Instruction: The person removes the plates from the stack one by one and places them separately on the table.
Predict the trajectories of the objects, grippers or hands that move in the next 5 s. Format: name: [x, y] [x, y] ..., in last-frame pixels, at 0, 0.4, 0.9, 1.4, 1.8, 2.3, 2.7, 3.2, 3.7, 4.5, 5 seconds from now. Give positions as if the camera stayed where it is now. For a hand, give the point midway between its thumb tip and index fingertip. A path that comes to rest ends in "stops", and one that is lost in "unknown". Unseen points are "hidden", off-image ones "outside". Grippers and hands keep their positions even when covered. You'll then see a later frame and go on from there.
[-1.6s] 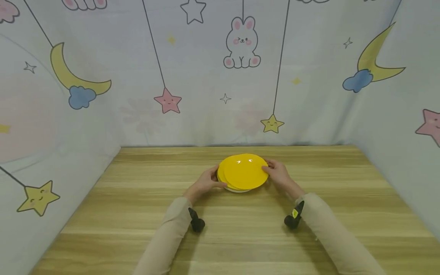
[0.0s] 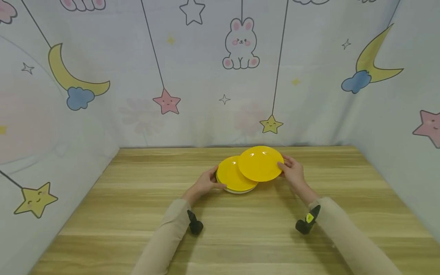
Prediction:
yellow plate: [261, 163] [271, 160] [279, 161] [281, 163] [282, 166] stops
right hand: [275, 158] [285, 157] [293, 160] [296, 162] [296, 165] [295, 167] [295, 170] [296, 169] [292, 161] [261, 165] [253, 169]

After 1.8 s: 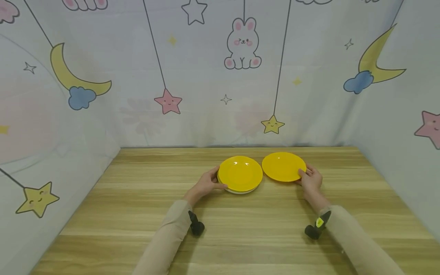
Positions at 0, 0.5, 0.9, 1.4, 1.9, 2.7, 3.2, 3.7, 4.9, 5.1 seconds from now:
yellow plate: [241, 173] [241, 173] [241, 173] [241, 173] [241, 173] [241, 173] [241, 173] [242, 173] [247, 169] [251, 166]
right hand: [298, 166] [297, 167] [297, 170] [298, 169] [294, 162] [263, 166] [255, 169] [255, 170] [261, 165] [265, 163]

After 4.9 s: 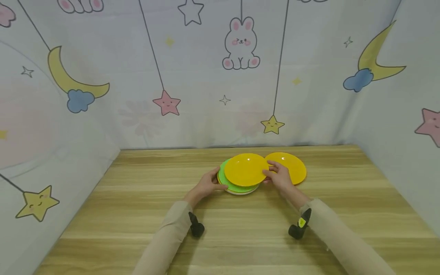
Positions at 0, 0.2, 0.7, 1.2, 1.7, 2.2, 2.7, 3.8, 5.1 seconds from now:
yellow plate: [247, 170] [250, 167] [267, 160] [288, 158] [305, 157] [324, 160] [332, 164] [331, 169] [332, 170]
right hand: [261, 165] [265, 164] [282, 160] [302, 160] [319, 161] [337, 165] [345, 169] [344, 176] [347, 180]

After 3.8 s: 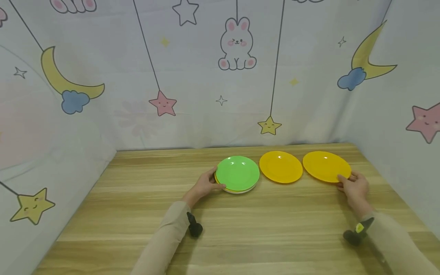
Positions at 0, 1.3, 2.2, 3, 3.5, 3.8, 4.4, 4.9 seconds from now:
right hand: [338, 173] [342, 177] [316, 168] [279, 163] [262, 166] [256, 167] [252, 170] [251, 171]

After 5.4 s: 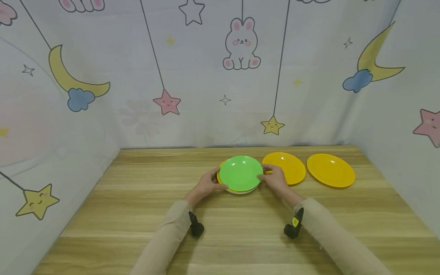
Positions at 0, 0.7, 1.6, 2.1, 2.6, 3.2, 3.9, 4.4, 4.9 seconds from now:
green plate: [241, 173] [246, 171] [255, 176] [266, 179] [278, 185] [294, 194] [301, 206] stops
right hand: [256, 170] [260, 168] [271, 176] [282, 180] [295, 186] [312, 196] [319, 208] stops

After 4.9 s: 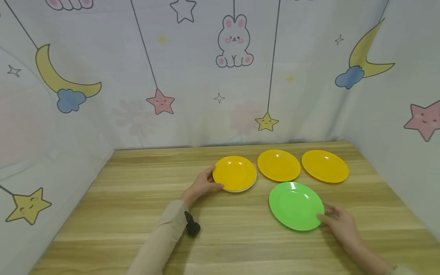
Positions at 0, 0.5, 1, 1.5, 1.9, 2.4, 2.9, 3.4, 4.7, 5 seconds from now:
left hand: [216, 174] [215, 174] [216, 174] [216, 174] [216, 174] [215, 174] [216, 174] [216, 173] [210, 170] [208, 169]
right hand: [314, 207] [314, 208] [318, 204] [296, 191] [273, 184] [253, 176] [250, 173] stops

